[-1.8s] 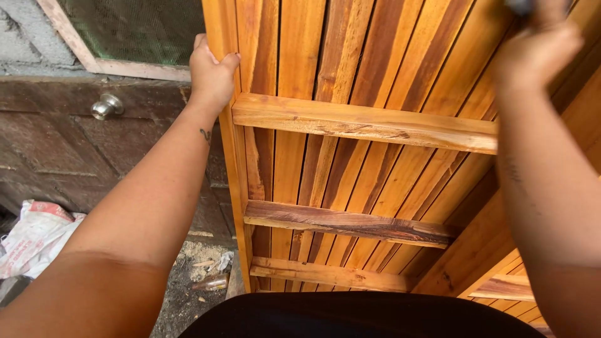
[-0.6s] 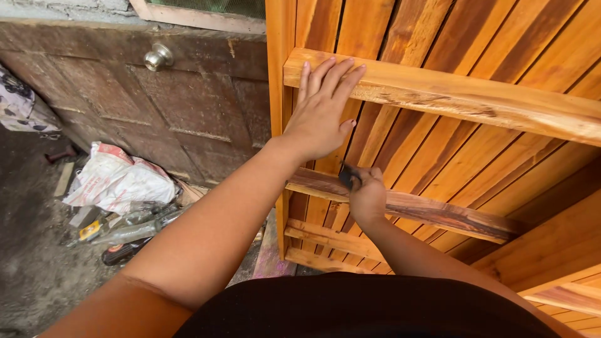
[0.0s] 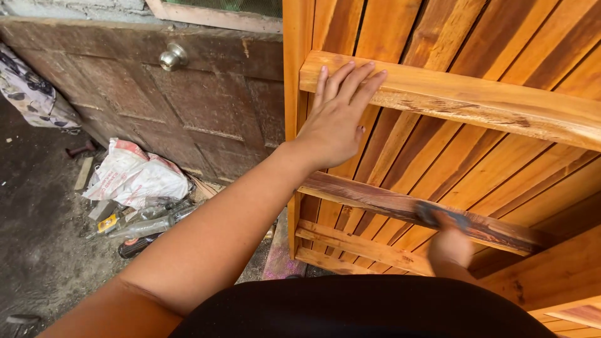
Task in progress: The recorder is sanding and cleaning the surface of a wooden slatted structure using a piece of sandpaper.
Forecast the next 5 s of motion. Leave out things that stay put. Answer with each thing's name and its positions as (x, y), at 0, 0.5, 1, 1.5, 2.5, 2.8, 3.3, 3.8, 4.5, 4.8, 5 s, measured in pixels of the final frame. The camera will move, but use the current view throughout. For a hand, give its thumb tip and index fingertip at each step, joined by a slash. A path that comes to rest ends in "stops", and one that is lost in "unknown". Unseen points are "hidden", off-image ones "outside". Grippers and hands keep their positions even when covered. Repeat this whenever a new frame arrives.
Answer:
dark gray sandpaper pad: (440, 217) (438, 220) (464, 225) (449, 219) (569, 99) (453, 79) (442, 90) (388, 136) (276, 84) (276, 153) (282, 94)
left hand: (355, 129)/(380, 72) (350, 124)/(379, 73) (342, 129)/(378, 74) (369, 134)/(379, 73) (379, 120)/(374, 70) (388, 103)/(372, 66) (392, 71)/(384, 56) (388, 148)/(384, 135) (265, 106)/(259, 81) (281, 152)/(282, 136) (277, 124)/(276, 105)
right hand: (430, 234)/(417, 209) (427, 231)/(415, 208) (448, 238)/(433, 213) (438, 228)/(421, 205) (581, 113)/(564, 91) (486, 97)/(476, 76) (477, 82)/(460, 74) (417, 107)/(395, 111) (379, 51)/(380, 48) (367, 54)/(377, 61) (364, 60)/(371, 67)

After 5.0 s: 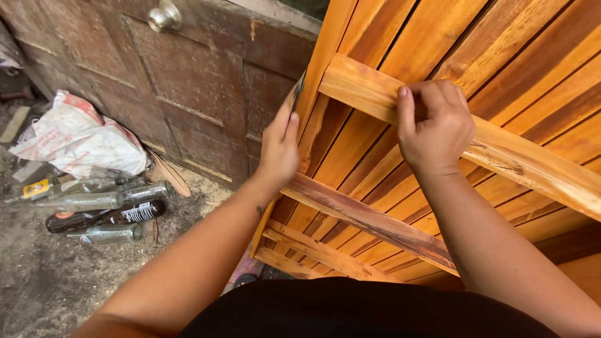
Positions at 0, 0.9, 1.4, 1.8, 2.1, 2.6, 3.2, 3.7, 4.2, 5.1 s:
dark gray sandpaper pad: (298, 94) (305, 59) (304, 69) (307, 68) (270, 167) (271, 165) (274, 139) (275, 140) (273, 143) (272, 160)
left hand: (286, 125)/(288, 103) (296, 96)/(300, 75) (296, 106)/(298, 86) (298, 97)/(303, 80) (275, 159)/(276, 148) (274, 156)/(281, 151) (276, 141)/(282, 137) (277, 143)/(281, 134) (274, 149)/(279, 138) (272, 157)/(276, 153)

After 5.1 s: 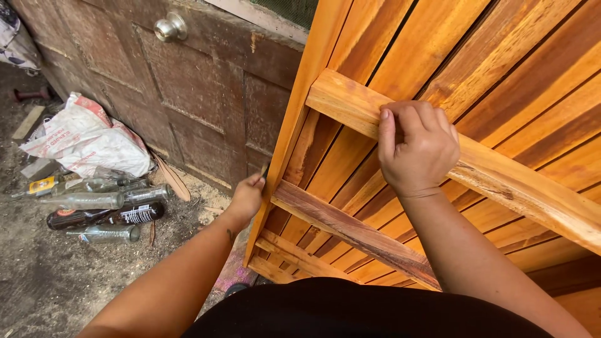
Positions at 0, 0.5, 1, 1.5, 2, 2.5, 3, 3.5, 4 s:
dark gray sandpaper pad: (264, 172) (266, 165) (260, 178) (266, 160) (267, 150) (302, 105) (306, 112) (300, 117) (298, 88)
left hand: (264, 169)/(269, 164) (262, 167)/(270, 166) (264, 176)/(271, 170) (267, 158)/(273, 147) (271, 150)/(272, 140) (301, 118)/(307, 86) (298, 122)/(308, 89) (296, 128)/(304, 96) (295, 109)/(291, 71)

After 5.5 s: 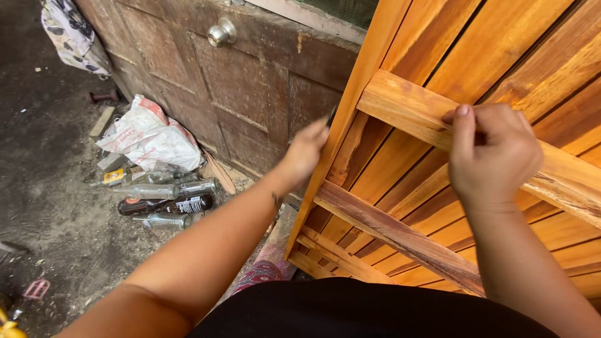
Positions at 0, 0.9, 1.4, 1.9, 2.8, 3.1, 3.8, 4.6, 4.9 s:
dark gray sandpaper pad: (331, 118) (339, 104) (327, 140) (318, 144) (337, 102) (367, 36) (334, 110) (370, 40) (327, 136)
left hand: (328, 127)/(337, 115) (345, 96)/(360, 85) (330, 133)/(341, 128) (324, 134)/(333, 127) (330, 115)/(339, 112) (346, 73)/(360, 67) (331, 118)/(342, 117) (349, 76)/(365, 75) (328, 132)/(338, 131)
right hand: (468, 104)/(454, 118) (404, 68)/(403, 94) (408, 71)/(402, 93) (403, 73)/(395, 93) (400, 72)/(394, 96) (400, 71)/(394, 93) (404, 70)/(396, 93) (412, 76)/(402, 97) (409, 71)/(404, 96)

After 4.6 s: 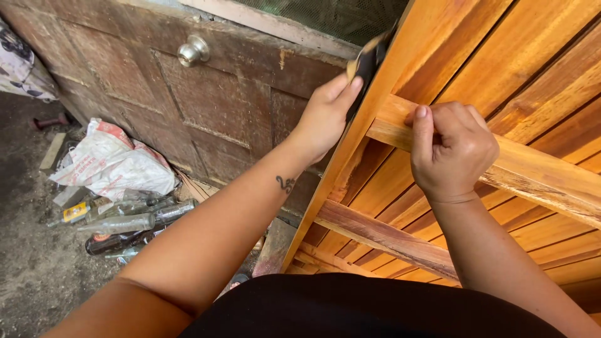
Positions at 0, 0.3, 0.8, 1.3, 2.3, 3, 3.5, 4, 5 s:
dark gray sandpaper pad: (367, 66) (327, 159) (331, 150) (330, 147) (339, 127) (352, 85) (351, 100) (368, 52) (343, 136)
left hand: (350, 102)/(363, 99) (328, 155)/(337, 152) (334, 147)/(343, 147) (334, 145)/(343, 144) (339, 136)/(351, 134) (350, 114)/(363, 117) (347, 127)/(357, 128) (359, 95)/(368, 102) (342, 149)/(349, 157)
right hand: (425, 107)/(416, 127) (422, 103)/(418, 126) (424, 105)/(419, 127) (426, 104)/(420, 128) (428, 106)/(420, 129) (431, 108)/(423, 133) (431, 108)/(423, 131) (429, 112)/(422, 134) (438, 111)/(429, 135)

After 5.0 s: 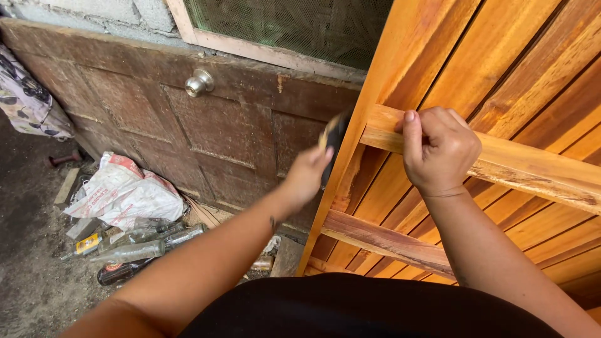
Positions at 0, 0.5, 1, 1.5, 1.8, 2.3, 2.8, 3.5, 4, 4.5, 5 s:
dark gray sandpaper pad: (333, 139) (329, 149) (323, 169) (326, 161) (386, 12) (378, 51) (393, 146) (408, 125) (461, 138) (449, 135) (426, 125)
left hand: (333, 151)/(340, 159) (333, 154)/(342, 158) (327, 166)/(336, 170) (329, 159)/(340, 163) (364, 76)/(381, 72) (360, 100)/(370, 90) (373, 144)/(388, 142) (403, 59)/(381, 24) (398, 68)/(379, 15) (390, 75)/(375, 13) (396, 77)/(381, 13)
right hand: (412, 109)/(407, 131) (414, 107)/(407, 131) (414, 106)/(408, 130) (413, 103)/(409, 126) (415, 106)/(413, 126) (416, 109)/(415, 128) (444, 128)/(428, 100) (420, 136)/(403, 120) (454, 157)/(453, 134) (454, 146)/(456, 130) (436, 146)/(434, 129)

